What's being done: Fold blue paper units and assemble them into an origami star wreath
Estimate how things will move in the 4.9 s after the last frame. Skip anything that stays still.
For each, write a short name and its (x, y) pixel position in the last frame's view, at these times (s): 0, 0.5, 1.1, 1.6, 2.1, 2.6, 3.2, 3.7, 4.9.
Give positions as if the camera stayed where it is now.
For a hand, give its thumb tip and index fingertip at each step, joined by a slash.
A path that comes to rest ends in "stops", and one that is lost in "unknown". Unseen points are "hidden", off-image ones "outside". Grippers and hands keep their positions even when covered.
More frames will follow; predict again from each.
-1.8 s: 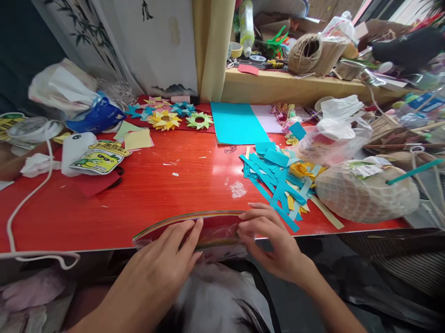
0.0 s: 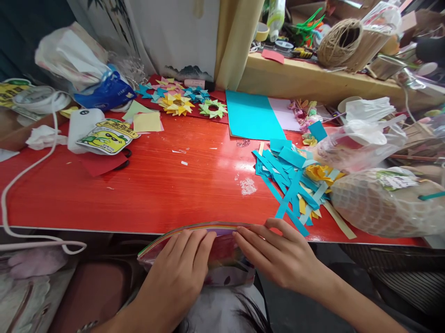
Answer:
clear plastic pack of colored paper: (216, 248) (217, 251) (229, 259) (229, 239) (232, 231) (232, 227) stops
left hand: (202, 249)/(213, 235) (205, 256)/(213, 240) (217, 274)/(228, 252) (221, 261)/(227, 239) (223, 250)/(228, 229) (221, 255)/(230, 229) (224, 249)/(230, 226) (224, 250)/(231, 227) (203, 234)/(223, 219)
right hand: (249, 245)/(237, 238) (249, 250)/(238, 245) (238, 251)/(238, 251) (236, 224)/(262, 233) (233, 210)/(257, 221) (236, 208)/(259, 214) (236, 205)/(259, 213) (237, 205)/(259, 210) (238, 208)/(254, 217)

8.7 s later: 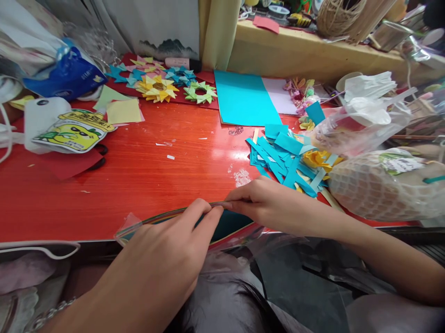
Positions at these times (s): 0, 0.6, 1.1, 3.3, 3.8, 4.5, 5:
large blue paper sheet: hidden hidden (226, 218) hidden hidden (256, 97) (251, 91)
left hand: (182, 234)/(213, 219) (186, 238)/(216, 222) (181, 235)/(204, 233) unknown

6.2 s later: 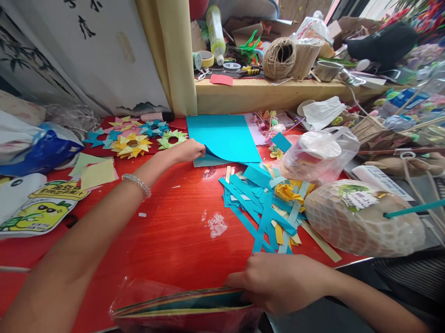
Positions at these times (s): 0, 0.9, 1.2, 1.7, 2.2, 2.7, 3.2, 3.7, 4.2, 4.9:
large blue paper sheet: (228, 139) (224, 141) (224, 142) (221, 141) (224, 138) (225, 140) (224, 139) (221, 140) stops
left hand: (206, 158)/(203, 156) (201, 156)/(199, 158) (201, 162)/(197, 162) (196, 159)/(200, 165) (202, 153)/(205, 151) (204, 162)/(207, 165) (209, 163)/(218, 159) (208, 164)/(205, 163) (204, 167)/(198, 164) (209, 166)/(213, 161)
right hand: (254, 298)/(242, 298) (251, 296)/(242, 296) (251, 297)/(241, 297) (251, 294)/(239, 294) (247, 296)/(239, 296) stops

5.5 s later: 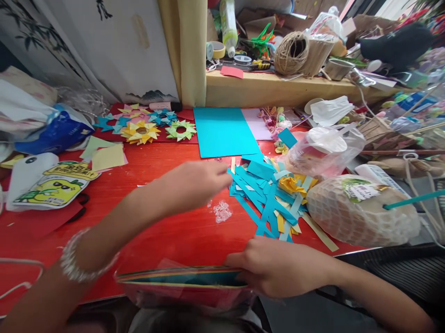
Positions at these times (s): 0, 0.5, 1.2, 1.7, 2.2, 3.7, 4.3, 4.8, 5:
clear plastic pack of colored paper: (185, 285) (203, 288) (203, 289) (202, 288) (202, 287) (199, 281) (195, 274) stops
large blue paper sheet: (225, 131) (225, 131) (225, 131) (225, 131) (225, 131) (223, 122) (224, 127) stops
blue-topped stack of paper sheets: hidden hidden hidden hidden hidden (225, 139) (222, 152) stops
small blue paper rectangles: (259, 166) (259, 166) (259, 166) (259, 166) (259, 166) (258, 135) (253, 157) stops
left hand: (220, 184)/(219, 190) (198, 298)/(198, 278) outside/(200, 303) outside/(199, 304) (198, 329)/(197, 306) (208, 144)/(213, 144) (214, 144)/(207, 147) (212, 156)/(214, 152) (213, 155)/(213, 152)
right hand: (243, 277)/(236, 280) (235, 261)/(237, 266) (236, 259)/(242, 266) (233, 256)/(234, 263) (233, 256)/(236, 264) (264, 272)/(255, 280) (255, 267)/(251, 275) (260, 269)/(252, 277) (259, 270)/(250, 278)

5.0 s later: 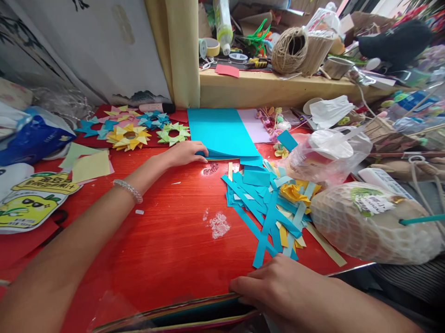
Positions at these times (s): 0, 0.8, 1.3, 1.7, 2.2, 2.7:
clear plastic pack of colored paper: (186, 315) (183, 317) (182, 315) (185, 312) (209, 303) (202, 307)
small blue paper rectangles: (254, 169) (254, 169) (254, 169) (254, 169) (274, 161) (276, 195)
left hand: (208, 161)/(208, 157) (206, 154)/(207, 155) (206, 154)/(207, 154) (210, 160)/(213, 158) (254, 150)/(253, 155) (237, 166)/(238, 165)
right hand: (264, 304)/(253, 315) (269, 304)/(255, 315) (264, 302)/(253, 314) (261, 302)/(253, 311) (260, 299)/(252, 305) (260, 301)/(253, 307)

